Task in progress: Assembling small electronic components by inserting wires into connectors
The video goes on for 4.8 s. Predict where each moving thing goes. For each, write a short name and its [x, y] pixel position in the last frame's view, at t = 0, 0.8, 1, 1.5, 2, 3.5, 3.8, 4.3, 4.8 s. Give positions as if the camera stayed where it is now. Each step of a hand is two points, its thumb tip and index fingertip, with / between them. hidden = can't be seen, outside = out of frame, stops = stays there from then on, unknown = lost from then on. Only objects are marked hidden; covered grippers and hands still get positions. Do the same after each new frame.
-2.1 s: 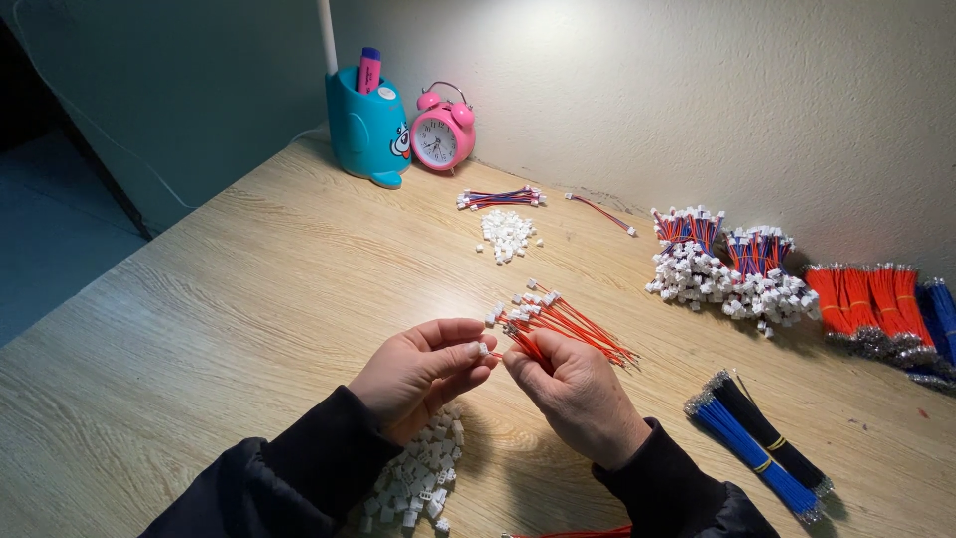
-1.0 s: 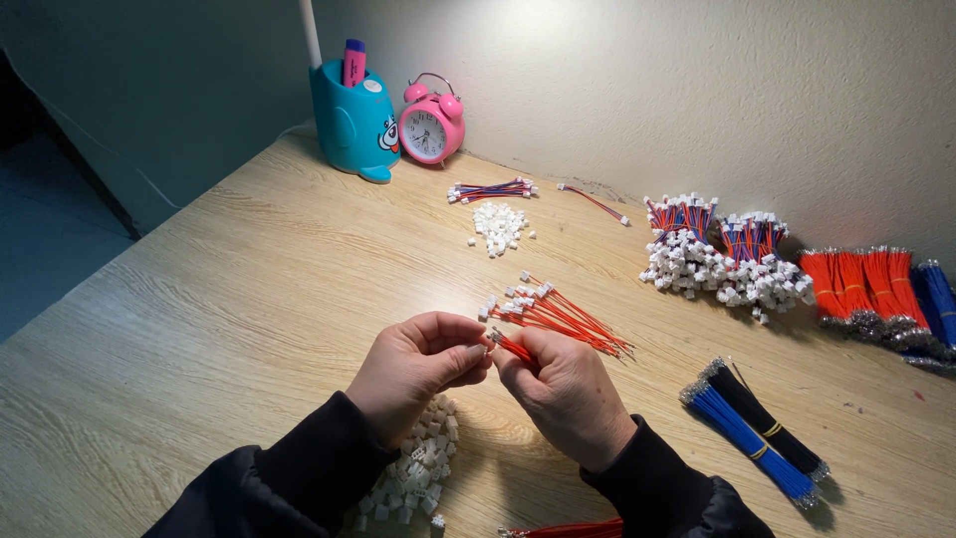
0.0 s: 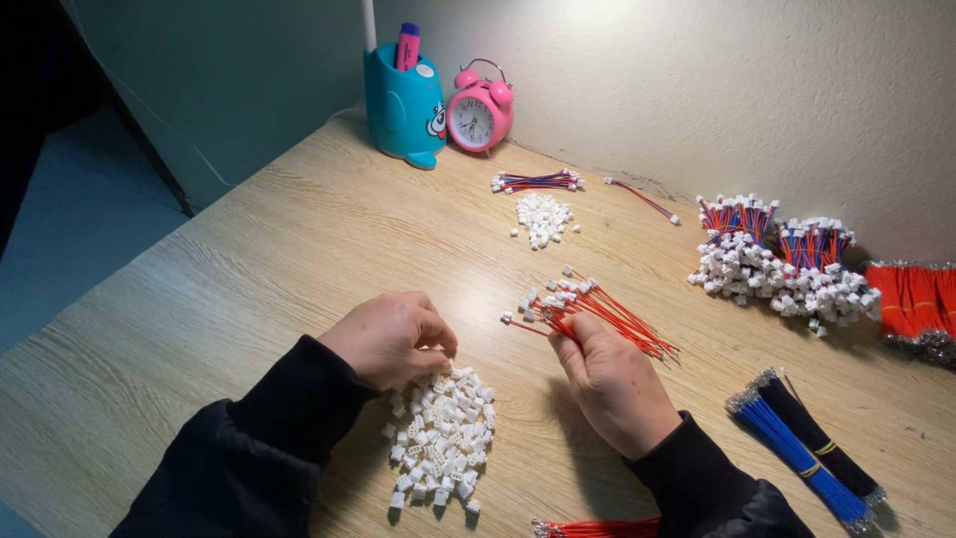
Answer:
bunch of red wires: [560, 324] [549, 344] [550, 343] [558, 330] [560, 333] [559, 338] [557, 337] [555, 333] [587, 307]
small white connector: hidden hidden hidden hidden [509, 337] [516, 335] [516, 342] [522, 335] [510, 315]
left hand: [448, 367]/[450, 357] [515, 349]/[520, 344] [518, 347]/[521, 350] [506, 326]/[519, 326] [512, 338]/[512, 330] [513, 342]/[513, 320] [515, 346]/[519, 326] [518, 337]/[524, 314] [486, 367]/[482, 363]
right hand: [552, 338]/[562, 352] [525, 355]/[556, 378] [528, 354]/[541, 374] [538, 343]/[555, 363] [536, 342]/[549, 359] [537, 350]/[557, 373] [538, 348]/[562, 374] [535, 343]/[534, 351] [582, 314]/[573, 316]

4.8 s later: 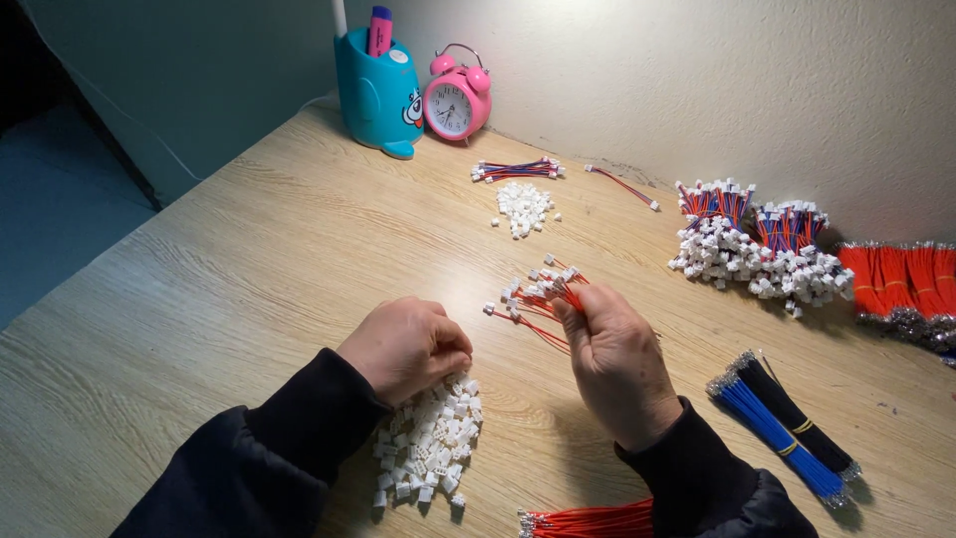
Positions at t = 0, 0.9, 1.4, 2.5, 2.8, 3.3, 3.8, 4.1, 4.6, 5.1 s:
bunch of red wires: [566, 296] [529, 333] [535, 333] [542, 325] [538, 326] [542, 328] [540, 327] [529, 331] [559, 303] [535, 319]
small white connector: hidden hidden hidden [501, 331] [496, 331] [495, 328] [502, 329] [505, 328] [498, 318] [491, 308]
left hand: [467, 360]/[464, 356] [493, 337]/[500, 325] [498, 337]/[504, 332] [497, 330]/[507, 322] [493, 323]/[510, 315] [492, 317]/[499, 319] [495, 317]/[503, 320] [503, 323]/[506, 321] [497, 329]/[500, 324] [474, 399]/[481, 395]
right hand: [561, 303]/[552, 305] [510, 347]/[524, 362] [509, 345]/[523, 355] [515, 335]/[534, 353] [515, 336]/[531, 354] [519, 336]/[531, 349] [518, 337]/[533, 352] [522, 347]/[521, 352] [554, 309]/[546, 299] [527, 334]/[545, 358]

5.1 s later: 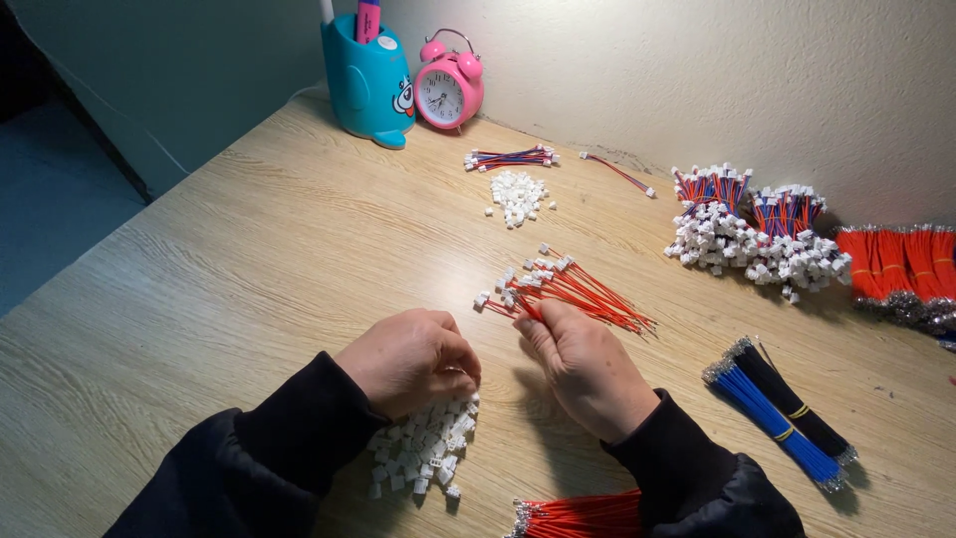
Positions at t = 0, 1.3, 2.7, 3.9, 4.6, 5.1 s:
bunch of red wires: [529, 308] [530, 316] [528, 317] [546, 289] [514, 316] [527, 314]
small white connector: hidden hidden [490, 323] [471, 314] hidden hidden
left hand: [468, 390]/[475, 385] [489, 327]/[500, 320] [489, 329]/[494, 312] [491, 413]/[475, 389] [489, 321]/[487, 323] [492, 326]/[489, 331]
right hand: [520, 323]/[539, 347] [508, 330]/[527, 346] [510, 334]/[529, 347] [537, 305]/[540, 313] [509, 334]/[511, 347] [509, 329]/[507, 325]

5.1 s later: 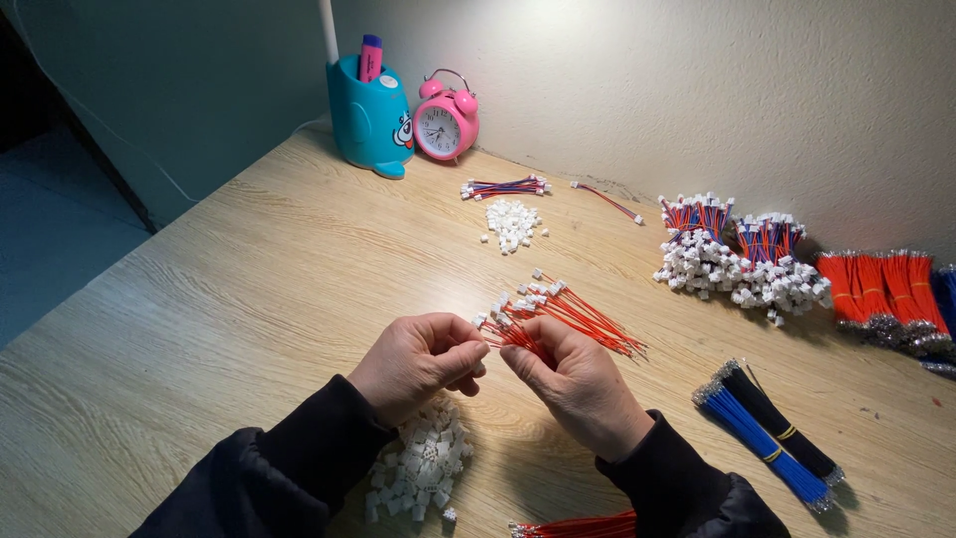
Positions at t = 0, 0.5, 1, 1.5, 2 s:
left hand: [486, 350]/[484, 354] [484, 335]/[490, 341] [481, 348]/[492, 329] [484, 349]/[496, 333] [490, 349]/[497, 339]
right hand: [503, 352]/[500, 348] [498, 354]/[507, 368] [512, 344]/[526, 364] [511, 347]/[541, 373] [502, 355]/[516, 373]

